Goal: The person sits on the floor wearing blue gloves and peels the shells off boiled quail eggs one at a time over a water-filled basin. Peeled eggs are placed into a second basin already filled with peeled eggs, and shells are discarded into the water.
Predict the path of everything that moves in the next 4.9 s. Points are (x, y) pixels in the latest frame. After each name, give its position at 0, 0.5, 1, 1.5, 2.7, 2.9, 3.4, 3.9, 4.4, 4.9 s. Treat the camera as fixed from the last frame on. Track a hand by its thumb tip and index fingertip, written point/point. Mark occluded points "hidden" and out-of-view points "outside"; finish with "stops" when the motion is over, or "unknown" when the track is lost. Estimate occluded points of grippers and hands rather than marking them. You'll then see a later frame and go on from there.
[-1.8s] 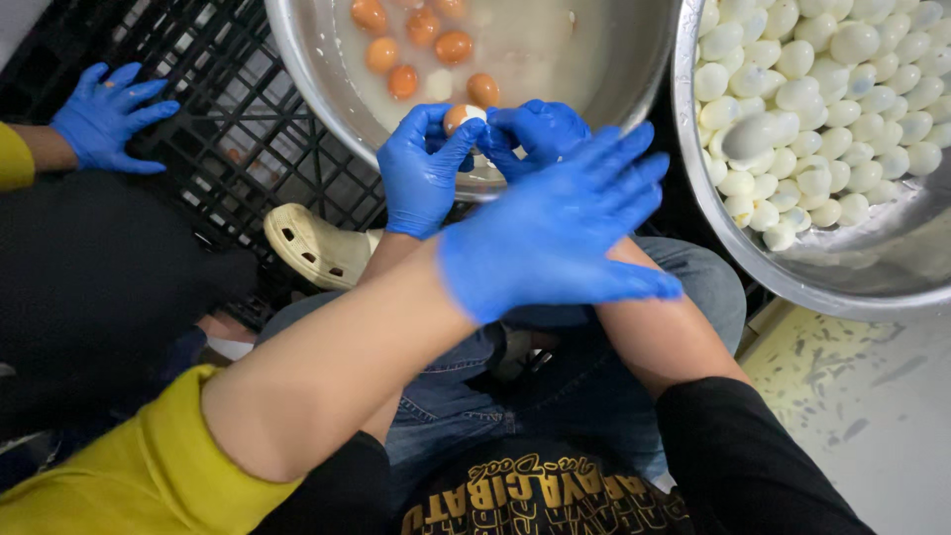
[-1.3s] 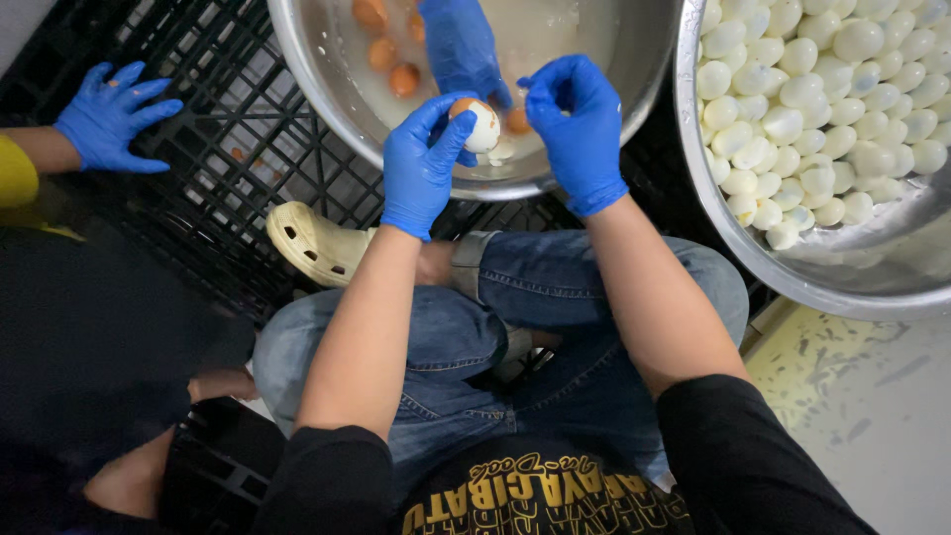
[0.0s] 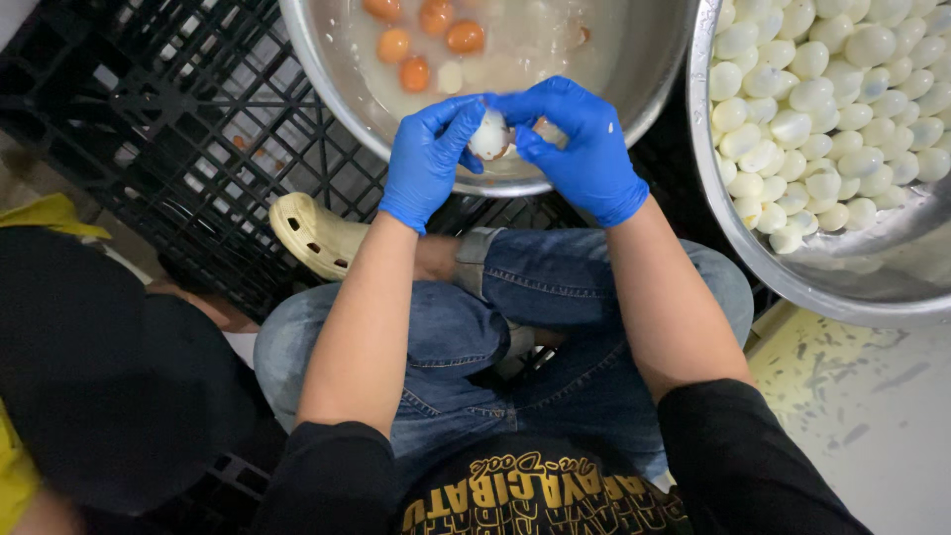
left hand: (477, 111)/(491, 107) (510, 152)/(499, 101) (510, 153)/(496, 85) (513, 160)/(489, 85) (500, 153)/(482, 74) (499, 151)/(482, 82) (502, 149)/(472, 79) (504, 149)/(489, 81) (485, 149)/(476, 70) (468, 138)/(482, 67)
right hand: (520, 139)/(507, 112) (523, 126)/(521, 123) (544, 95)/(530, 69) (514, 110)/(503, 119) (528, 92)/(513, 94) (506, 103)/(497, 106) (511, 105)/(492, 110) (527, 99)/(506, 111) (511, 107)/(495, 115) (508, 113)/(498, 104)

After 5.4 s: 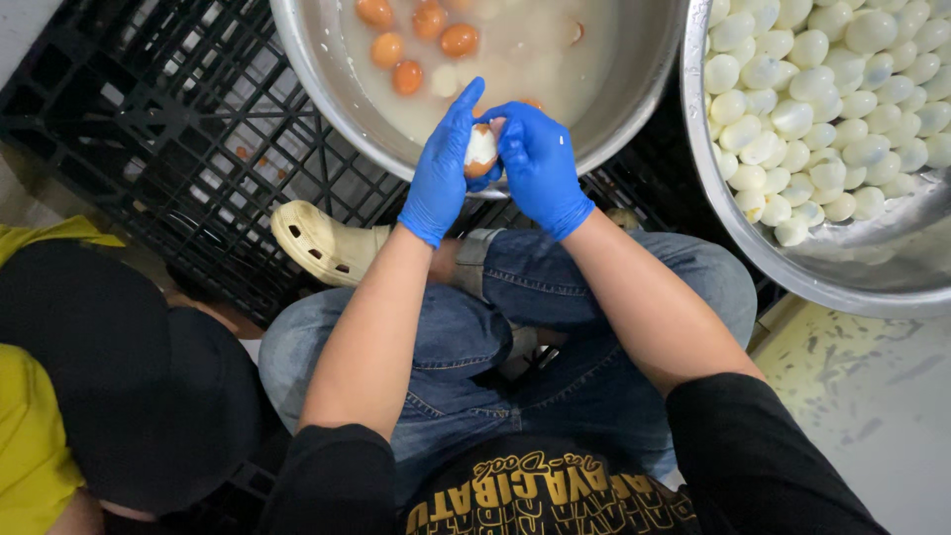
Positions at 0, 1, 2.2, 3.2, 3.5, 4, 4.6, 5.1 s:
partly peeled boiled egg: (478, 150) (467, 134) (467, 137) (467, 137) (464, 137) (472, 132) stops
left hand: (460, 118)/(475, 82) (456, 101)/(461, 118) (456, 100)/(460, 127) (468, 105)/(459, 124) (475, 111)/(460, 131) (465, 105)/(469, 110) (468, 108)/(467, 114) (471, 117)/(470, 107)
right hand: (500, 117)/(488, 123) (510, 110)/(506, 103) (491, 142)/(482, 116) (489, 143)/(483, 113) (480, 153)/(486, 125) (524, 106)/(518, 91) (499, 130)/(489, 117) (510, 109)/(499, 86)

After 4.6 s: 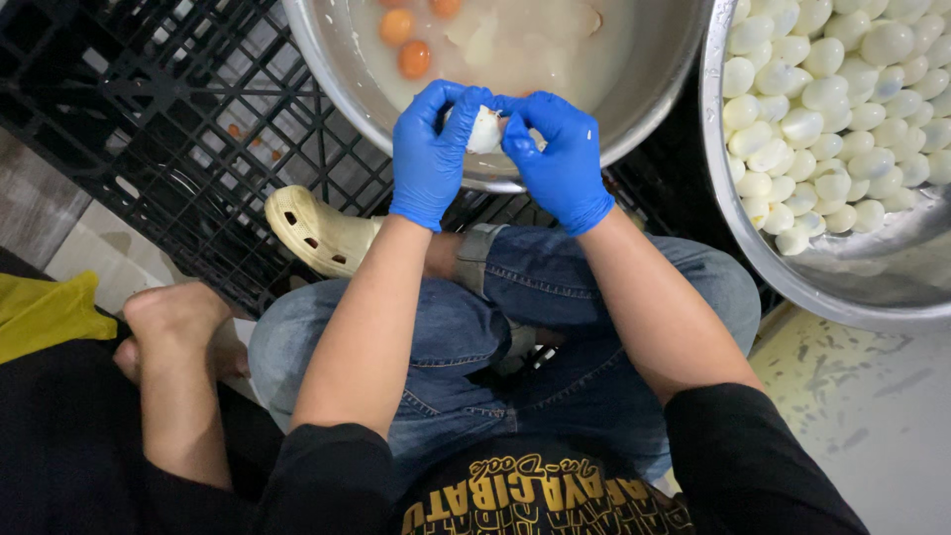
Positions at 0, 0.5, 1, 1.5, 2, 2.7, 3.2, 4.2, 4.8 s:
left hand: (478, 97)/(476, 104) (481, 107)/(480, 97) (493, 116)/(481, 108) (481, 101)/(474, 92) (485, 110)/(488, 103) (479, 104)/(476, 121) (467, 110)/(479, 110) (466, 99)/(485, 105) (479, 102)/(491, 86)
right hand: (509, 122)/(499, 108) (522, 101)/(511, 76) (505, 117)/(491, 125) (506, 110)/(493, 118) (509, 112)/(501, 123) (497, 116)/(488, 106) (529, 90)/(508, 108) (514, 111)/(509, 106) (508, 104)/(495, 114)

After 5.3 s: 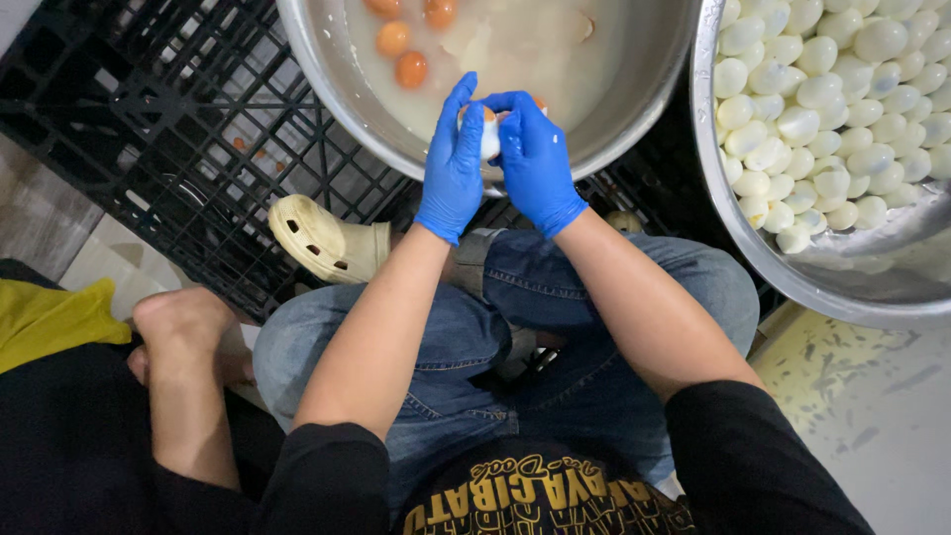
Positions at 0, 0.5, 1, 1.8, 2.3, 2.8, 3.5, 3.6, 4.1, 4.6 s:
partly peeled boiled egg: (483, 134) (490, 126) (491, 125) (484, 125) (476, 123) (464, 113) (489, 120) (484, 118) (487, 132) (494, 139)
left hand: (472, 115)/(474, 83) (478, 133)/(491, 99) (493, 143)/(490, 98) (454, 104)/(482, 90) (483, 118)/(474, 99) (452, 103)/(451, 91) (476, 109)/(478, 96) (470, 110)/(475, 94) (476, 110)/(487, 105) (478, 110)/(497, 101)
right hand: (503, 114)/(488, 111) (515, 106)/(519, 64) (509, 113)/(496, 79) (475, 150)/(485, 85) (502, 133)/(508, 66) (489, 141)/(496, 86) (534, 89)/(530, 74) (541, 86)/(532, 70) (491, 148)/(481, 93) (514, 99)/(500, 96)

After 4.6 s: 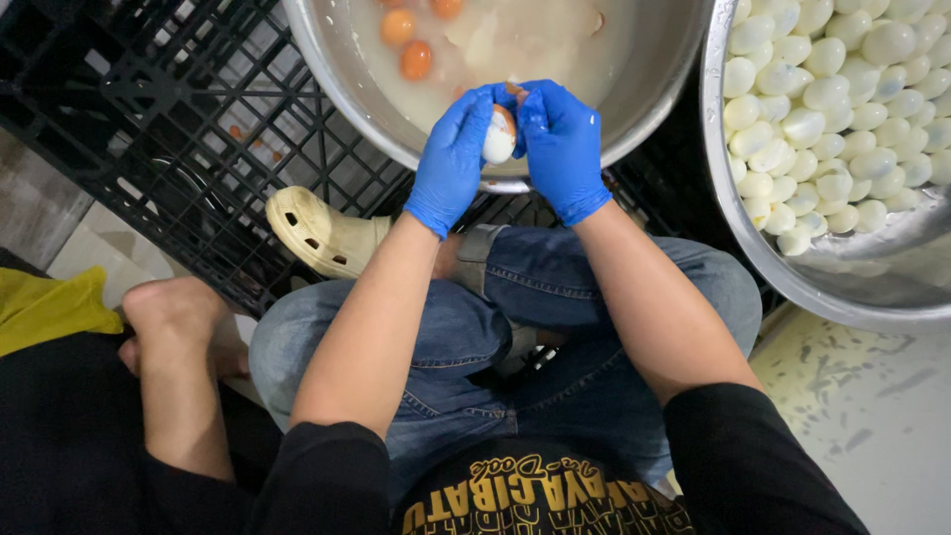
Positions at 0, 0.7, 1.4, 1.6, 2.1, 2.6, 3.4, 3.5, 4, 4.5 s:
partly peeled boiled egg: (498, 134) (490, 136) (484, 145) (491, 150) (475, 140) (486, 153) (478, 151) (482, 156) (475, 126) (488, 146)
left hand: (483, 103)/(502, 95) (479, 101)/(497, 95) (480, 111)/(495, 120) (487, 127)/(502, 123) (464, 97)/(479, 105) (479, 116)/(479, 122) (469, 108)/(474, 121) (485, 118)/(481, 113) (448, 87)/(475, 99) (482, 107)/(488, 108)
right hand: (520, 94)/(505, 89) (505, 132)/(490, 104) (493, 140)/(487, 109) (505, 119)/(501, 112) (483, 151)/(487, 112) (503, 118)/(498, 117) (484, 147)/(477, 119) (491, 144)/(479, 119) (476, 155)/(500, 108) (500, 122)/(491, 104)

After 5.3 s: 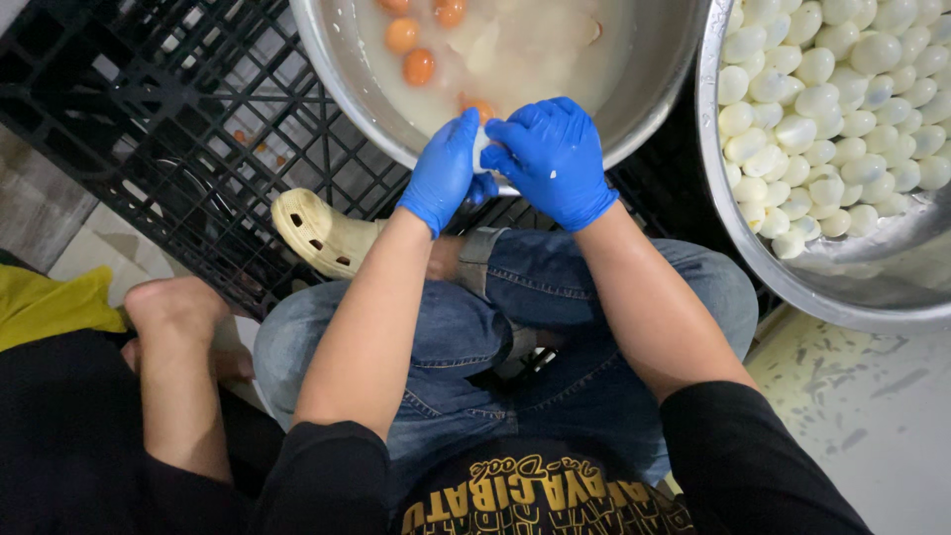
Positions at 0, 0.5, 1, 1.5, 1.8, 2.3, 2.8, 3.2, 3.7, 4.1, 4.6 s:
partly peeled boiled egg: (481, 150) (486, 139) (481, 134) (492, 140) (489, 124) (485, 125) (491, 127) (487, 124) (494, 110) (505, 117) (491, 111)
left hand: (471, 110)/(489, 130) (477, 106)/(498, 127) (489, 111)/(482, 119) (490, 115)/(494, 119) (477, 105)/(483, 106) (471, 105)/(487, 107) (477, 109)/(492, 112) (496, 115)/(493, 109) (511, 128)/(493, 84) (515, 141)/(513, 91) (493, 137)/(492, 88)
right hand: (490, 158)/(490, 130) (530, 97)/(530, 92) (496, 135)/(490, 111) (523, 109)/(517, 107) (540, 91)/(518, 103) (520, 119)/(513, 85) (515, 106)/(506, 102) (521, 106)/(513, 108) (542, 108)/(526, 73) (535, 102)/(530, 91) (556, 83)/(550, 64)

